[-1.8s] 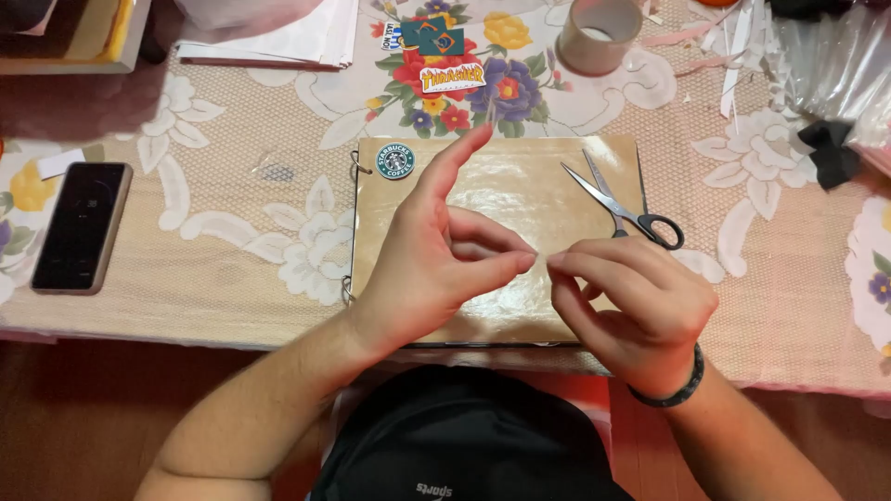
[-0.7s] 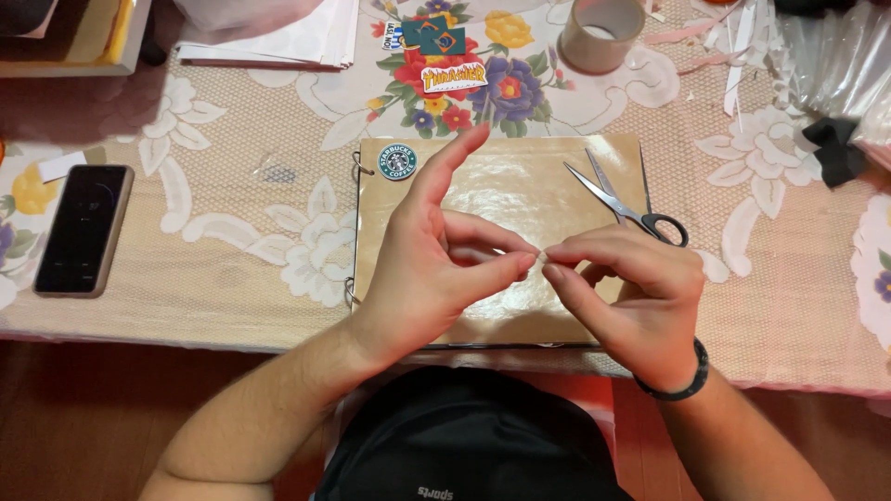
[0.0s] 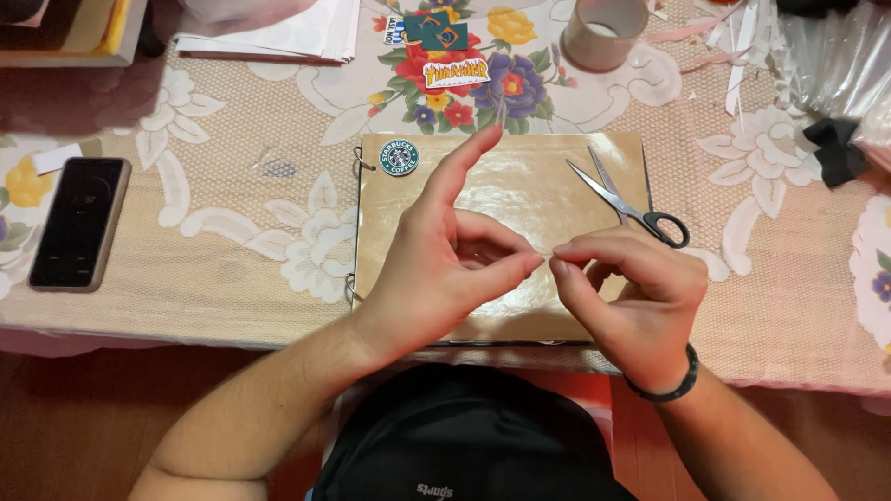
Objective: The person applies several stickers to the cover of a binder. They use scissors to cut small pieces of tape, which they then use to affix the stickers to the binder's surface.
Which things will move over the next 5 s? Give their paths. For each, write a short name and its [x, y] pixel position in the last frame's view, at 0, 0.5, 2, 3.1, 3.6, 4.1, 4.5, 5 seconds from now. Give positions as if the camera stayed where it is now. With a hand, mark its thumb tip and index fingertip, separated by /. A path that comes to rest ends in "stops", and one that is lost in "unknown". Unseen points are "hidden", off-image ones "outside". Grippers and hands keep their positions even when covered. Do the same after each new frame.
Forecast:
black-handled scissors: [628, 210] [628, 210] [628, 210] [628, 210] [609, 207] [612, 219] [466, 284] [484, 277]
small rolled piece of clear tape: [547, 256] [544, 261] [540, 270] [492, 252] [456, 254] [462, 242] [478, 228] [485, 229]
left hand: [542, 261]/[501, 129] [533, 256]/[504, 135] [538, 279]/[501, 149] [485, 263]/[428, 159] [452, 268]/[385, 179] [447, 252]/[392, 168] [472, 238]/[415, 154] [472, 240]/[413, 154]
right hand: [557, 256]/[561, 261] [562, 265]/[559, 264] [541, 280]/[543, 276] [619, 228]/[619, 202] [638, 242]/[624, 217] [608, 264]/[623, 218] [453, 324]/[484, 316] [462, 310]/[491, 309]

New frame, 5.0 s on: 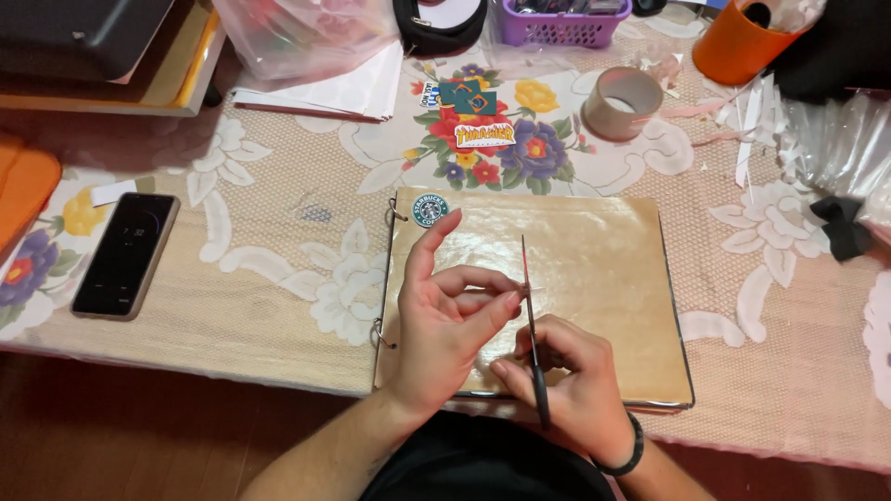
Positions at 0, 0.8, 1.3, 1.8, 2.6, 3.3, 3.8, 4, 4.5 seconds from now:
black-handled scissors: [533, 341] [589, 297] [690, 267] [684, 262] stops
Thrasher flame logo sticker: [484, 135] [484, 135] [484, 135] [481, 138] [473, 209] [479, 212] [478, 223] [478, 216] [502, 193]
small rolled piece of clear tape: [525, 291] [499, 270] [437, 152] hidden hidden hidden hidden hidden hidden
left hand: [515, 301]/[460, 217] [488, 291]/[440, 210] [424, 163]/[396, 114] [406, 174]/[381, 122] [458, 216]/[452, 181] [459, 217]/[460, 191] [457, 222]/[462, 190] [462, 217]/[446, 164] [466, 269]/[441, 143]
right hand: [496, 364]/[523, 365] [558, 337]/[585, 297] [717, 297]/[710, 304] [494, 154]/[499, 127] [496, 206]/[497, 209] [497, 217]/[499, 217] [492, 216]/[491, 215] [493, 210]/[490, 207] [511, 204]/[512, 186]

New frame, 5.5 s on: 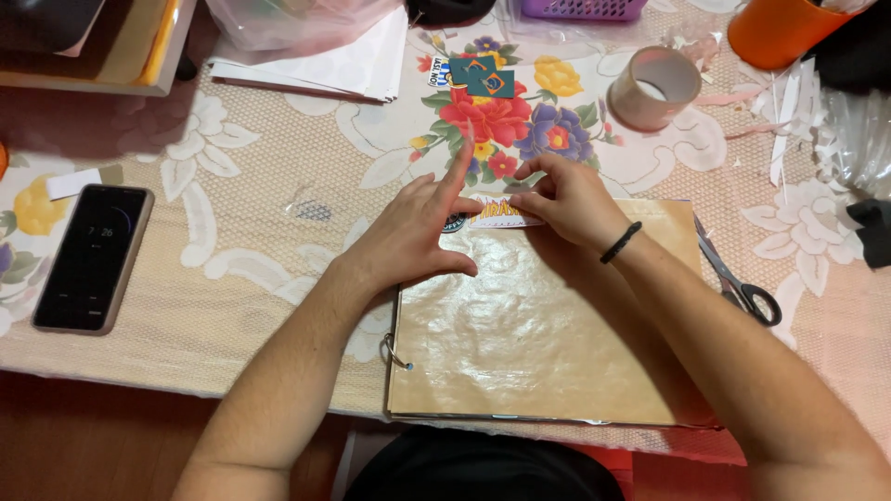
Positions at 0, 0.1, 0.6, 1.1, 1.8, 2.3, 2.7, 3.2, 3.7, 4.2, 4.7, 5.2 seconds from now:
green Brazil flag sticker: [490, 84] [490, 84] [490, 84] [490, 84] [460, 169] [466, 198] [476, 204] [502, 239] [532, 319] [534, 324] [535, 289] [530, 316]
tiny snippet of clear tape: hidden hidden hidden hidden hidden hidden hidden hidden [550, 322] [525, 321] [529, 311] [533, 303]
left hand: [482, 282]/[465, 143] [482, 281]/[466, 143] [481, 280]/[471, 149] [469, 222]/[441, 115] [449, 187]/[444, 152] [446, 197]/[438, 161] [452, 201]/[443, 166] [483, 234]/[475, 229] [501, 323]/[505, 313] [504, 329]/[529, 324] [524, 297]/[497, 190] [517, 306]/[505, 231]
right hand: [517, 204]/[517, 181] [517, 203]/[517, 182] [493, 209]/[530, 185] [496, 116]/[508, 99] [484, 171]/[485, 184] [732, 214]/[739, 209] [699, 238]/[716, 233] [727, 227]/[723, 227] [574, 371]/[556, 321] [555, 332]/[535, 325] [546, 301]/[536, 287] [554, 320]/[541, 308]

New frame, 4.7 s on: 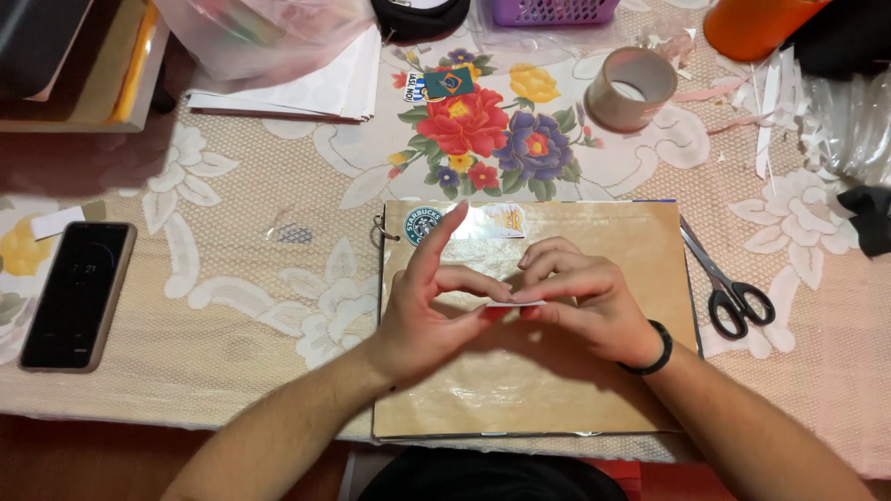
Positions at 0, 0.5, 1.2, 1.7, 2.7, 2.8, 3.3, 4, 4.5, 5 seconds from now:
green Brazil flag sticker: [515, 303] [510, 332] [519, 357] [523, 345] [550, 291] [537, 298] [512, 303] [517, 292] [523, 300] [518, 309]
tiny snippet of clear tape: [507, 328] [512, 318] [514, 348] hidden hidden [501, 294] [507, 295] [513, 295] [523, 297] hidden
narrow strip of clear tape: hidden hidden [487, 290] [509, 396] hidden hidden hidden [500, 243] hidden hidden
left hand: [502, 313]/[464, 207] [495, 323]/[473, 249] [505, 352]/[488, 300] [507, 397]/[499, 379] [498, 301]/[469, 201] [492, 301]/[471, 205] [503, 300]/[494, 226] [496, 297]/[501, 250] [487, 317]/[522, 299] [494, 339]/[522, 330]
right hand: [525, 315]/[515, 302] [534, 335]/[520, 323] [554, 356]/[522, 349] [554, 368]/[531, 351] [556, 291]/[567, 283] [562, 298]/[559, 298] [549, 324]/[529, 319] [556, 328]/[534, 324] [558, 332]/[535, 332] [546, 344]/[526, 340]

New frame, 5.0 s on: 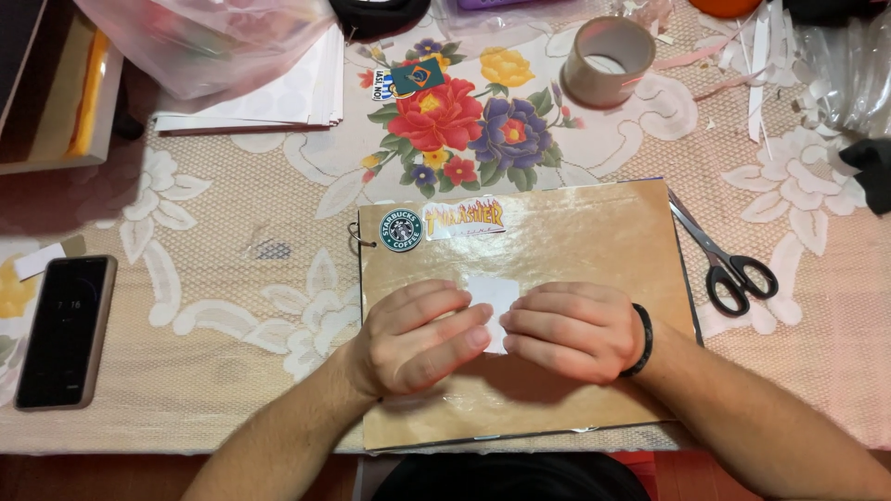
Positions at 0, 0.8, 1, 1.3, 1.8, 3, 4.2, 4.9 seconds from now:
green Brazil flag sticker: [491, 312] [533, 233] [532, 230] [525, 228] stops
left hand: [469, 345]/[495, 336] [493, 313]/[473, 204] [493, 314]/[473, 206] [491, 314]/[475, 209] [491, 314]/[474, 208] [449, 371]/[519, 299] [533, 437]/[566, 487] [554, 479]/[561, 456]
right hand: [522, 346]/[505, 342] [548, 228]/[556, 186] [545, 225]/[553, 189] [537, 224]/[549, 188] [530, 221]/[546, 183] [558, 268]/[532, 252] [598, 393]/[585, 390] [585, 399]/[573, 392]

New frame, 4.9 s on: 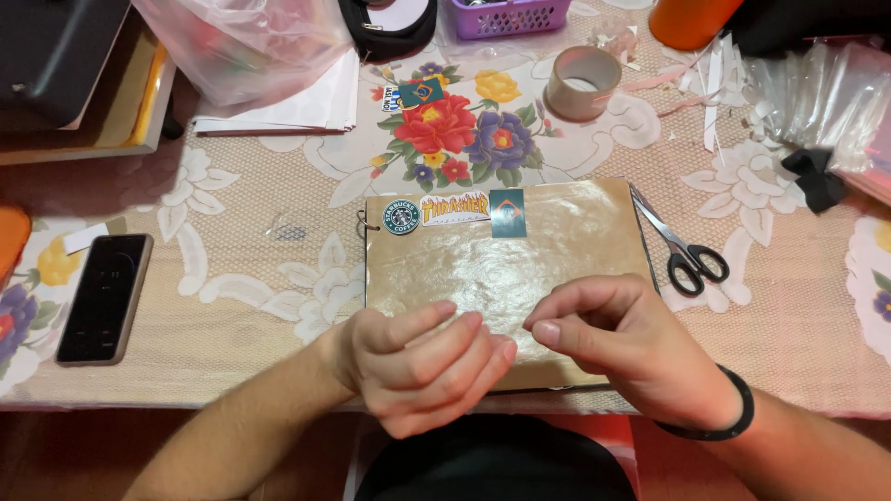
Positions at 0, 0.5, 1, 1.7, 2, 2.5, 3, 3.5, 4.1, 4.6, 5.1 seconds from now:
narrow strip of clear tape: [521, 328] [520, 317] [518, 336] [534, 361] [546, 360] [544, 340] [543, 340] [537, 332] [538, 329] [541, 334] [548, 327]
left hand: [499, 357]/[507, 350] [512, 330]/[501, 284] [503, 334]/[502, 253] [514, 362]/[530, 290] [538, 373]/[538, 354] [522, 342]/[521, 323] [532, 342]/[524, 330] [535, 333]/[523, 331] [532, 335]/[528, 321] [531, 328]/[530, 329] [545, 335]/[541, 324]
right hand: [539, 333]/[531, 332] [537, 326]/[532, 325] [537, 342]/[529, 333] [553, 372]/[558, 353] [555, 360]/[563, 346] [570, 343]/[561, 339] [558, 348]/[555, 340] [555, 344]/[564, 294] [551, 328]/[547, 329] [541, 340]/[554, 304] [562, 332]/[558, 320]

